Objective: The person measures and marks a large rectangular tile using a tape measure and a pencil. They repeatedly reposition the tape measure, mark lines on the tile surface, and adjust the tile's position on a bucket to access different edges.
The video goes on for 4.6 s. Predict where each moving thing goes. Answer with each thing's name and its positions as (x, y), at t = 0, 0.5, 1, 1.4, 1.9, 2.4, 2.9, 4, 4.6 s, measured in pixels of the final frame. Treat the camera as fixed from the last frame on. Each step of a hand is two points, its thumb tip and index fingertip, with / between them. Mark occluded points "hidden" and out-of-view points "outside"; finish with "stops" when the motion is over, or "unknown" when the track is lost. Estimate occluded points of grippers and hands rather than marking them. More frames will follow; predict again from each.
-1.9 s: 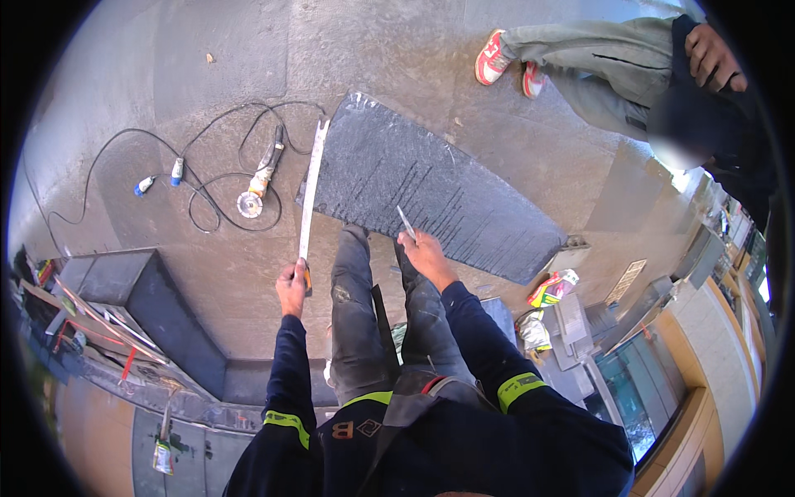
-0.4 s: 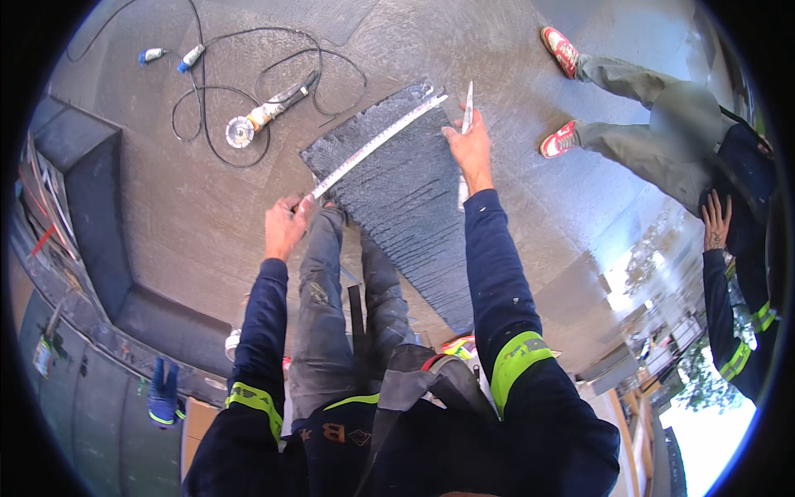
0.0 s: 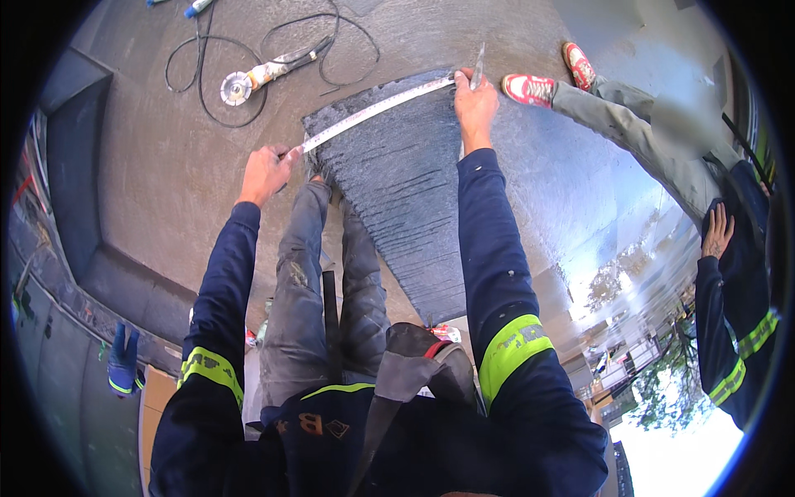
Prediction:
tape measure with white blade: (366, 114) (358, 106) (356, 105) (357, 110) (357, 108) (359, 106) (356, 108) (357, 107) (367, 162)
slim pointed marking tool: (476, 77) (477, 69) (480, 64) (482, 71) (483, 69) (398, 109) (381, 105) (379, 100) (381, 99)
left hand: (299, 150)/(286, 161) (297, 132)/(283, 144) (299, 131)/(287, 141) (302, 133)/(289, 142) (300, 128)/(284, 144) (300, 126)/(283, 142) (301, 130)/(288, 139) (302, 129)/(290, 136) (325, 179)/(315, 186)
right hand: (459, 76)/(465, 73) (456, 71)/(463, 72) (457, 72)/(466, 72) (460, 78)/(468, 79) (460, 75)/(469, 77) (399, 125)/(409, 123) (385, 121)/(396, 119) stops

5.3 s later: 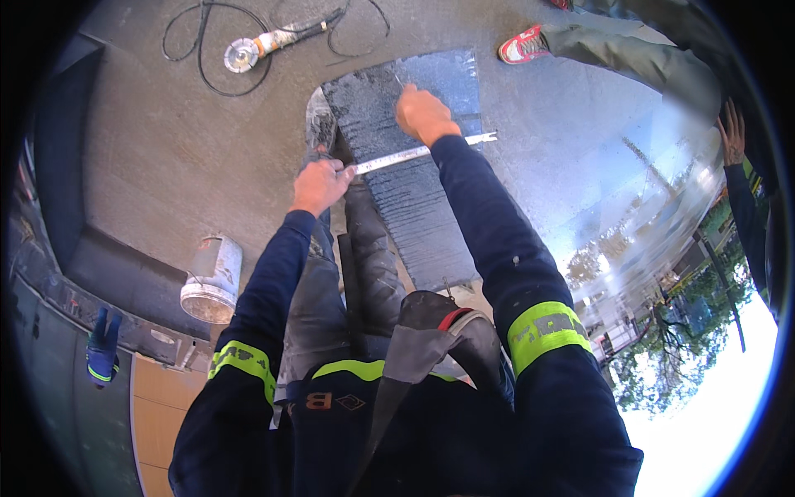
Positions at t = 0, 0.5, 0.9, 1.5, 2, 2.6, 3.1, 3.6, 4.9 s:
tape measure with white blade: (400, 157) (439, 187) (220, 326) (175, 307) (66, 264) (32, 202) stops
slim pointed marking tool: (402, 84) (557, 287) (550, 267) (306, 282) (108, 199) hidden hidden hidden hidden
long aluminium straightedge: hidden (184, 360) (184, 360) (184, 360) (184, 360) (184, 360) (184, 360) (184, 360) (172, 374)
left hand: (353, 170)/(340, 175) (385, 250)/(356, 207) (221, 327)/(207, 311) (167, 306)/(169, 301) (60, 266)/(63, 258) unknown
right hand: (407, 104)/(413, 100) (537, 281)/(543, 274) (524, 275)/(524, 275) (296, 294)/(314, 292) (118, 231)/(127, 217) (37, 164)/(41, 160) unknown

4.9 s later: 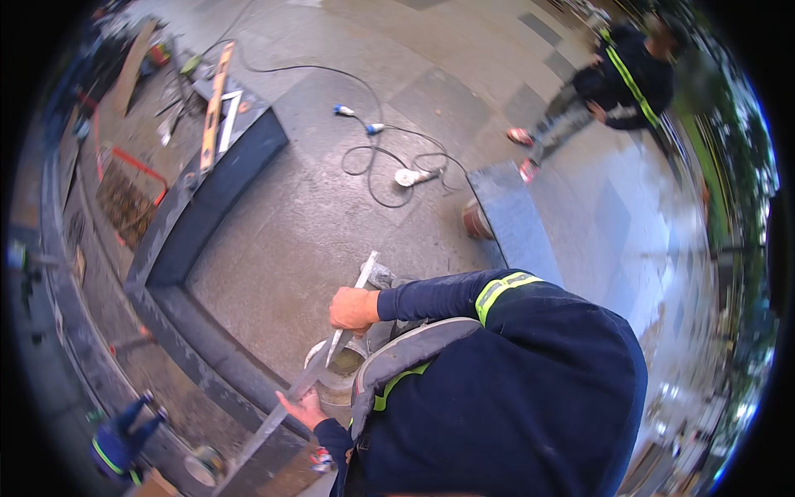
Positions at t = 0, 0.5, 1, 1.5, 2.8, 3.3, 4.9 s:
slim pointed marking tool: hidden (460, 344) (517, 390) (568, 366) (554, 345) (552, 345) (547, 350)
long aluminium straightedge: (311, 373) (350, 334) (428, 324) (492, 277) (466, 274) (459, 255) (467, 267)
left hand: (280, 393)/(289, 381) (343, 327)/(347, 324) (479, 315)/(478, 315) (552, 297)/(548, 292) (528, 381)/(515, 368) (526, 363)/(511, 359) (537, 291)/(520, 281)
right hand: (362, 331)/(352, 320) (472, 352)/(471, 345) (521, 406)/(523, 398) (569, 374)/(573, 370) (555, 350)/(556, 346) (550, 348)/(549, 348) (547, 351)/(541, 353)

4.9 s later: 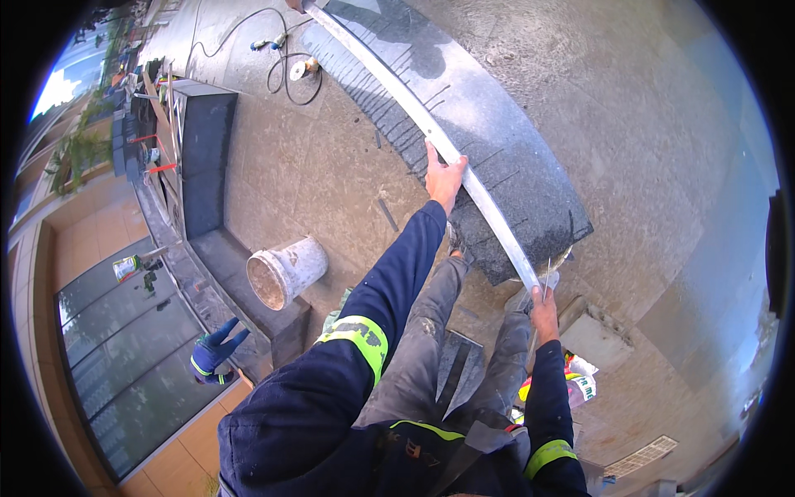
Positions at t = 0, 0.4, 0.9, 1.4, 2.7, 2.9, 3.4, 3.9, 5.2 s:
long aluminium straightedge: (434, 133) (434, 131) (435, 131) (436, 132) (446, 158) (443, 154) (459, 162) stops
left hand: (465, 158)/(425, 143) (464, 157)/(424, 141) (465, 157)/(425, 141) (465, 157)/(426, 139) (486, 207)/(437, 167) (493, 207)/(443, 171) (495, 202)/(449, 166) (490, 201)/(449, 164) (490, 198)/(450, 159)
right hand: (537, 286)/(539, 285) (537, 284)/(538, 282) (538, 283)/(540, 281) (538, 284)/(541, 280) (538, 275)/(541, 268) stops

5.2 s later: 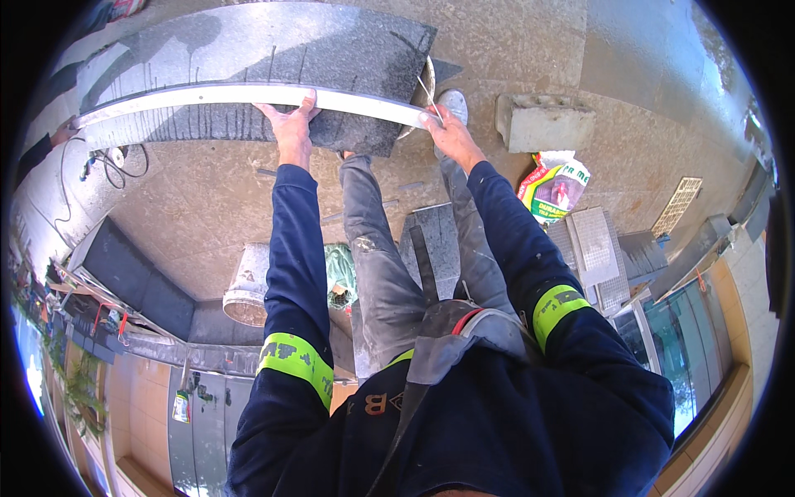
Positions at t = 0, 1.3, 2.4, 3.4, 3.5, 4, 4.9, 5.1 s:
long aluminium straightedge: (258, 93) (216, 90) (239, 94) (214, 90) (217, 88) (216, 88) (229, 84) (218, 89)
left hand: (314, 96)/(256, 101) (325, 95)/(246, 108) (306, 93)/(227, 92) (314, 97)/(235, 91) stops

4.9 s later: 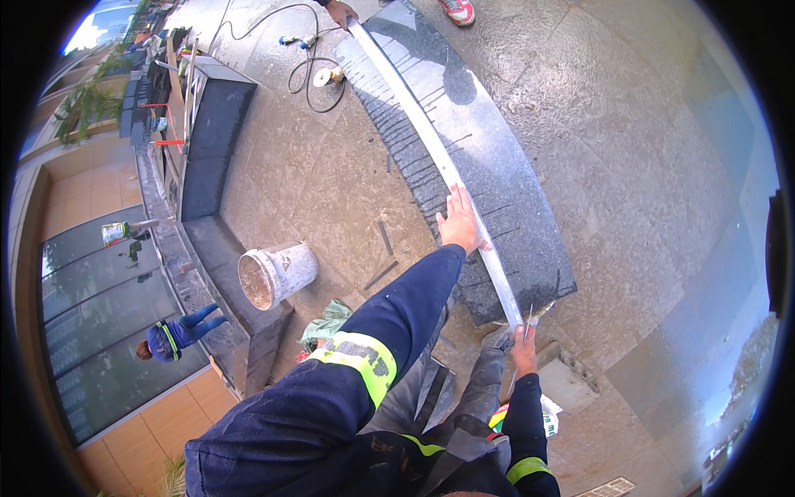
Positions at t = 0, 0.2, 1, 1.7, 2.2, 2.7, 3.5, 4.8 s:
slim pointed marking tool: (528, 323) (528, 324) (542, 323) (493, 190) (456, 139) (439, 131) (506, 261) (427, 111)
long aluminium straightedge: (445, 163) (444, 164) (451, 178) (452, 175) (450, 167) (450, 168) (475, 218) (449, 165)
right hand: (521, 326)/(521, 323) (521, 326)/(521, 324) (532, 333)/(542, 327) (495, 200)/(497, 204) (457, 145)/(464, 141) (439, 143)/(448, 137) (512, 277)/(518, 274) (430, 124)/(440, 126)

